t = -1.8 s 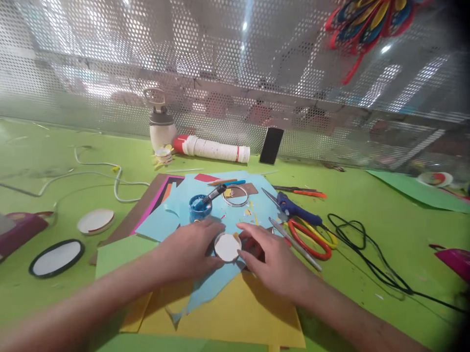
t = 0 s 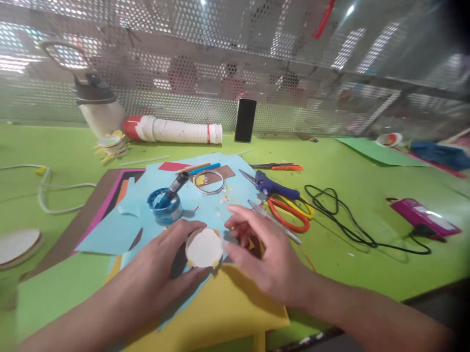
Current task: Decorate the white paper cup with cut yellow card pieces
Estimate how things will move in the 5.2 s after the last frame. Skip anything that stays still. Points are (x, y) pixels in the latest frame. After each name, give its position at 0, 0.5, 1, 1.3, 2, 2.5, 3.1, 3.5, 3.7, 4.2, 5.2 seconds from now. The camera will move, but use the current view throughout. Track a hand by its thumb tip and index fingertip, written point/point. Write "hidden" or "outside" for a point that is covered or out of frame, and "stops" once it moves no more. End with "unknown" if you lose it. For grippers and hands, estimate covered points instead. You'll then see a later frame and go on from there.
white paper cup base with yellow tabs: (204, 248) (206, 261) (210, 263) (210, 264) (210, 264) (211, 268) (206, 261) stops
left hand: (204, 263)/(205, 233) (200, 274)/(210, 246) (204, 277)/(213, 247) (206, 279)/(213, 247) (208, 280)/(213, 245) (208, 285)/(215, 250) (205, 276)/(207, 247) (201, 270)/(207, 239) (203, 273)/(205, 240) (203, 278)/(205, 246) (204, 277)/(206, 240)
right hand: (225, 251)/(224, 212) (215, 257)/(214, 220) (221, 246)/(216, 224) (223, 241)/(216, 226) (230, 226)/(215, 223) (222, 235)/(213, 225) (234, 224)/(220, 218) (216, 252)/(218, 219) (210, 266)/(215, 219) (210, 277)/(213, 218) (219, 254)/(215, 217)

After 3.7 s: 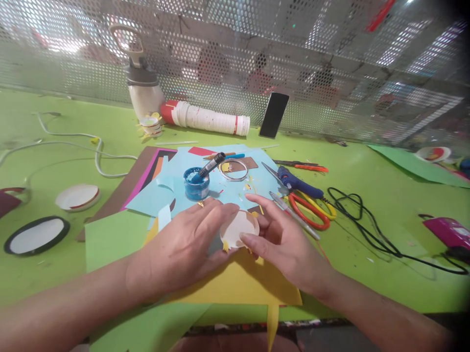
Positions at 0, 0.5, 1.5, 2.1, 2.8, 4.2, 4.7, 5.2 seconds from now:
white paper cup base with yellow tabs: (239, 230) (237, 230) (236, 229) (238, 222) (240, 222) (238, 220) (238, 213) (225, 216)
left hand: (232, 242)/(238, 214) (232, 246)/(235, 221) (232, 245)/(237, 215) (234, 232)/(238, 196) (235, 237)/(247, 213) (235, 233)/(237, 200) (217, 216)/(221, 195) (225, 228)/(230, 201)
right hand: (243, 234)/(245, 199) (243, 243)/(242, 199) (250, 227)/(246, 197) (250, 230)/(251, 197) (253, 227)/(250, 196) (253, 220)/(247, 197) (249, 210)/(246, 195) (234, 214)/(234, 198)

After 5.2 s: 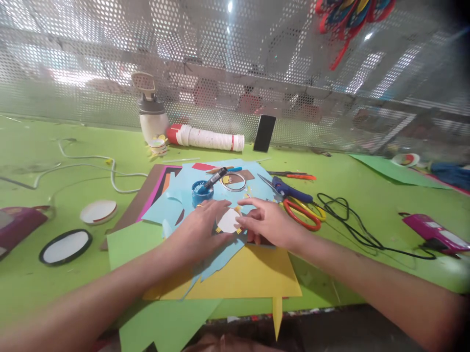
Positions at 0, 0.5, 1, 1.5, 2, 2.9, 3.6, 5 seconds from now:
small yellow card piece: (226, 179) (226, 179) (226, 179) hidden hidden (241, 152) (258, 214) (249, 211)
left hand: (231, 231)/(234, 207) (230, 235)/(230, 214) (224, 234)/(226, 201) (224, 233)/(228, 201) (226, 232)/(228, 203) (223, 237)/(227, 201) (265, 215)/(255, 219) (249, 210)/(245, 218)
right hand: (238, 217)/(236, 205) (252, 176)/(250, 178) (239, 177)/(240, 171) (247, 175)/(248, 170) (237, 174)/(238, 168) (245, 156)/(243, 154) (261, 215)/(256, 209) (251, 217)/(256, 232)

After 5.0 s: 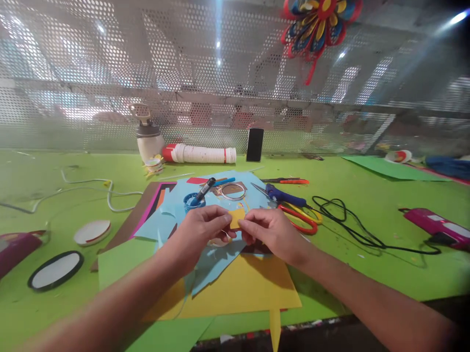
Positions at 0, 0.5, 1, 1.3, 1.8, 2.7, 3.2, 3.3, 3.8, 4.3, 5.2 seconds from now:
small yellow card piece: (236, 218) (238, 222) (240, 231) (238, 217) (238, 217) (226, 201) (227, 206) (228, 206) (227, 204) (227, 206) (222, 196)
blue glue gun: (283, 198) (283, 198) (283, 198) (283, 198) (283, 198) (283, 198) (285, 196) (286, 197) (299, 182) (293, 183) (289, 184)
scissors with orange and yellow handles: (293, 216) (293, 216) (293, 216) (293, 216) (293, 216) (293, 216) (293, 216) (293, 216) (293, 216) (293, 216) (311, 213)
left hand: (236, 217)/(234, 226) (235, 215)/(234, 230) (241, 233)/(238, 238) (240, 219)/(233, 227) (238, 217)/(231, 225) (226, 206)/(222, 213) (225, 206)/(222, 214) (226, 207)/(222, 215) (225, 206)/(221, 213) (227, 208)/(222, 216) (218, 198)/(216, 207)
right hand: (238, 223)/(246, 239) (241, 224)/(248, 239) (242, 222)/(247, 231) (245, 218)/(249, 228) (247, 212)/(250, 224) (309, 220)/(299, 215) (312, 217)/(307, 212) (306, 205)/(305, 208) (308, 190)/(303, 186) (305, 185)/(304, 181) (308, 226)/(294, 195)

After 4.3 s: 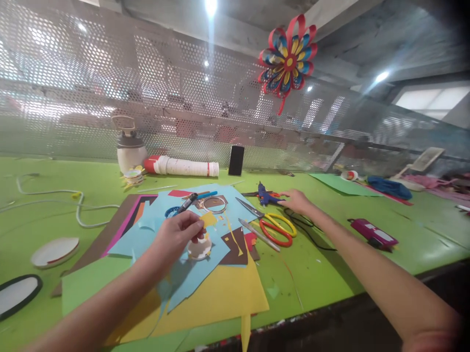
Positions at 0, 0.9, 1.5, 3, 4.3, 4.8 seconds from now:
small yellow card piece: (208, 220) (200, 211) (199, 207) (200, 210) (205, 217) (203, 221)
scissors with orange and yellow handles: (269, 225) (278, 226) (248, 253) (247, 260) (253, 269) (259, 245)
left hand: (207, 223)/(202, 229) (200, 214)/(197, 222) (199, 210)/(197, 218) (199, 213)/(197, 221) (205, 220)/(202, 227) (204, 217)/(206, 225)
right hand: (278, 200)/(278, 196) (276, 237)/(267, 210) (244, 263)/(233, 245) (242, 266)/(232, 254) (244, 276)/(239, 262) (252, 249)/(250, 242)

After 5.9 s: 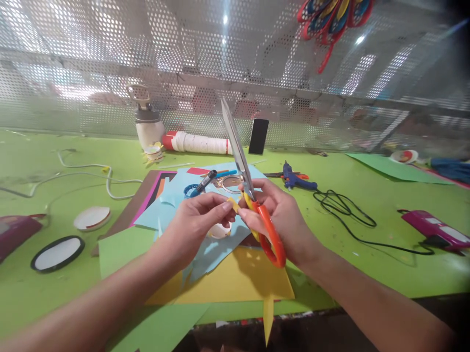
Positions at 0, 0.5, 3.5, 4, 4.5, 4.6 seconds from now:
small yellow card piece: (234, 205) (234, 208) (194, 172) (195, 172) (204, 177) (212, 182)
scissors with orange and yellow handles: (253, 199) (251, 203) hidden hidden (263, 225) (268, 216)
left hand: (233, 204)/(236, 213) (232, 203)/(231, 211) (195, 168)/(194, 177) (195, 169)/(194, 178) (201, 173)/(205, 182) (209, 178)/(211, 190)

